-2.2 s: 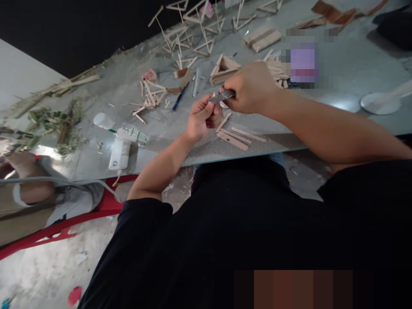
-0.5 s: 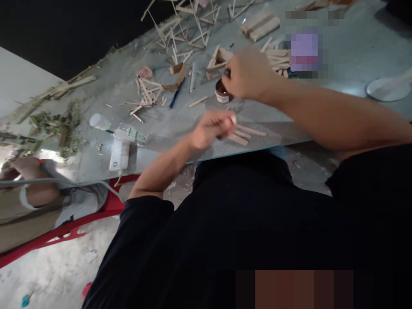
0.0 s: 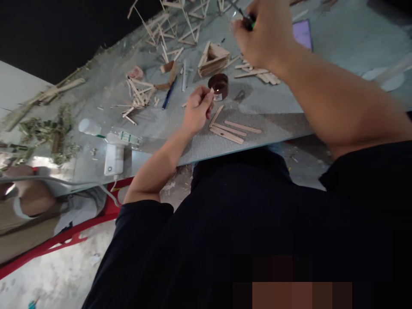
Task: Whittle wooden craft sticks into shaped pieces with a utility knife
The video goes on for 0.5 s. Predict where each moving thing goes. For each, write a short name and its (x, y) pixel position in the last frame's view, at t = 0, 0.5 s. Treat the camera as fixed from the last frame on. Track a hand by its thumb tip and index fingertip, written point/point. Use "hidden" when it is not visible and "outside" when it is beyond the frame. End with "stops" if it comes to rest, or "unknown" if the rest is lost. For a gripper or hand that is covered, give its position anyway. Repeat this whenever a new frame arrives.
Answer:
left hand: (214, 89)/(211, 101) (223, 106)/(217, 110)

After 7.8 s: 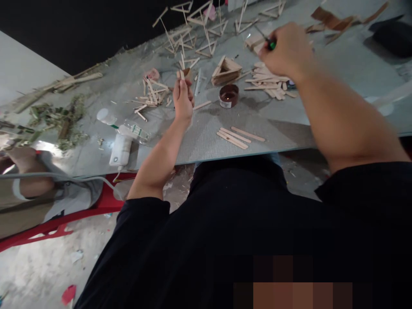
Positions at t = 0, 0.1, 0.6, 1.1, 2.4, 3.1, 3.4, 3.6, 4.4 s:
utility knife with black and green handle: (270, 42) (274, 49) (268, 61) (234, 79) (232, 88) (235, 87) (236, 87) (235, 88) (237, 80)
short wooden craft stick: (179, 80) (182, 87) (191, 85) (218, 103) (219, 108) (213, 104) (211, 104) (212, 105) (213, 108)
full-length wooden craft stick: (183, 79) (188, 81) (196, 85) (221, 94) (221, 101) (216, 101) stops
left hand: (174, 75)/(191, 86) (180, 75)/(193, 89) (193, 77)/(198, 85) (224, 94)/(220, 99) (227, 102)/(219, 108) (221, 96)/(214, 100) (220, 96)/(215, 100) (221, 98)/(216, 102) (222, 101)/(216, 105)
right hand: (263, 54)/(266, 58) (270, 59)/(273, 62) (262, 70)/(267, 66) (219, 96)/(226, 92) (224, 99)/(225, 100) (232, 93)/(243, 91) (237, 91)/(246, 88) (235, 93)/(247, 91) (227, 87)/(235, 90)

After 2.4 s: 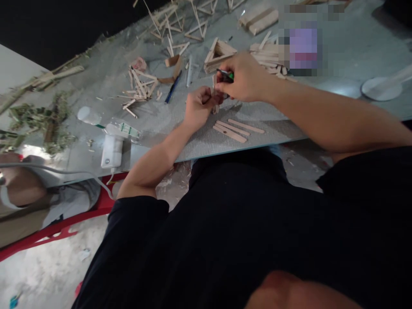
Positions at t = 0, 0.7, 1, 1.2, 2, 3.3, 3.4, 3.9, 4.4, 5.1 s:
utility knife with black and green handle: (227, 76) (230, 75) (231, 74) (230, 75) (231, 66) (227, 78) stops
short wooden craft stick: (213, 100) (207, 95) (205, 95) (206, 96) (207, 99) (206, 96) stops
full-length wooden craft stick: (216, 91) (210, 91) (208, 88) stops
left hand: (222, 91)/(214, 100) (215, 85)/(207, 91) (213, 85)/(208, 91) (215, 87)/(209, 93) (216, 91)/(210, 96) (215, 90)/(211, 93) (214, 89)/(209, 93) (215, 86)/(210, 94) (213, 85)/(210, 95) (212, 90)/(207, 95)
right hand: (219, 88)/(220, 89) (226, 81)/(239, 78) (233, 79)/(242, 74) (230, 81)/(243, 78) (221, 75)/(231, 78) (210, 87)/(236, 89) (210, 85)/(237, 89) (212, 82)/(236, 87) (212, 81)/(230, 89) (211, 84)/(238, 89)

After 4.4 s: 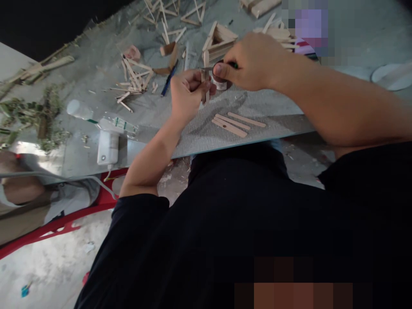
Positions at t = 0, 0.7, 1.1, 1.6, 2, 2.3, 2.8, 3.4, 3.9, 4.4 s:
short wooden craft stick: (203, 87) (204, 87) (203, 86) (203, 89) (205, 83) (200, 80) stops
full-length wooden craft stick: (207, 76) (208, 77) (207, 76) (207, 81) (210, 74) (203, 69) stops
left hand: (211, 75)/(208, 86) (210, 80)/(205, 86) (213, 80)/(207, 88) (212, 77)/(210, 86) (216, 72)/(214, 82) (209, 69)/(206, 75) (210, 72)/(208, 76) (209, 75)/(207, 80) stops
right hand: (209, 69)/(230, 79) (209, 74)/(238, 79) (209, 73)/(238, 80) (210, 72)/(238, 84) (218, 55)/(234, 82) (212, 66)/(235, 75) (212, 66)/(240, 70) (212, 69)/(242, 72) (211, 69)/(246, 78) (207, 58)/(240, 77)

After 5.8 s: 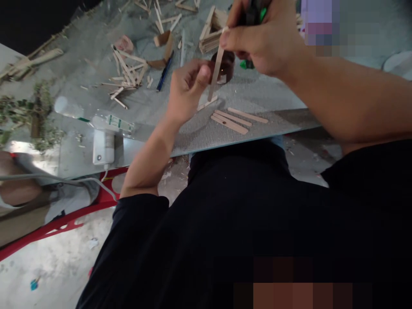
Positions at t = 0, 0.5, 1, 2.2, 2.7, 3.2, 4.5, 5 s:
utility knife with black and green handle: (254, 13) (228, 46) (230, 64) (226, 78) (226, 78) (226, 77) (224, 74) (224, 73)
full-length wooden craft stick: (218, 63) (204, 57) (212, 65) (210, 76) (210, 73) stops
left hand: (207, 72)/(215, 75) (194, 60)/(206, 77) (203, 63)/(208, 84) (212, 85)/(217, 89) (205, 81)/(212, 92) (208, 78)/(209, 96) (212, 78)/(210, 84) (202, 85)/(204, 84)
right hand: (215, 45)/(231, 35) (227, 15)/(228, 68) (229, 59)/(226, 90) (229, 83)/(217, 98) (226, 84)/(217, 95) (225, 77)/(225, 88) (218, 77)/(228, 85) (215, 81)/(233, 89)

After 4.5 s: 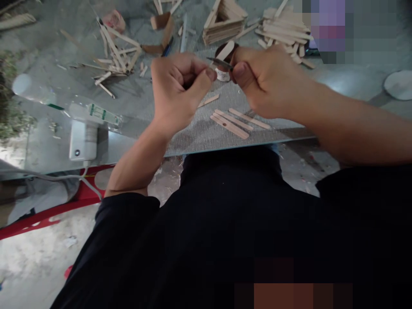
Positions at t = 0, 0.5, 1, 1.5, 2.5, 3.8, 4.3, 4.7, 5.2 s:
utility knife with black and green handle: (232, 70) (233, 69) (228, 68) (228, 68) (229, 73) (228, 76) (227, 77) (226, 78) (226, 74)
full-length wooden craft stick: (214, 64) (216, 65) (215, 63) (215, 66) (216, 68) (216, 72) (215, 73) (217, 75) (216, 70)
left hand: (218, 73)/(214, 80) (205, 79)/(207, 79) (215, 76)/(215, 77) (223, 63)/(218, 86) (219, 72)/(216, 88) (216, 75)/(216, 93) (219, 78)/(212, 97) (220, 79)/(214, 98) (218, 70)/(216, 89)
right hand: (227, 73)/(234, 83) (223, 76)/(238, 89) (218, 69)/(233, 86) (220, 64)/(236, 89) (227, 73)/(233, 93) (225, 76)/(227, 92) (225, 78)/(227, 94) (224, 77)/(228, 95) (223, 70)/(231, 92)

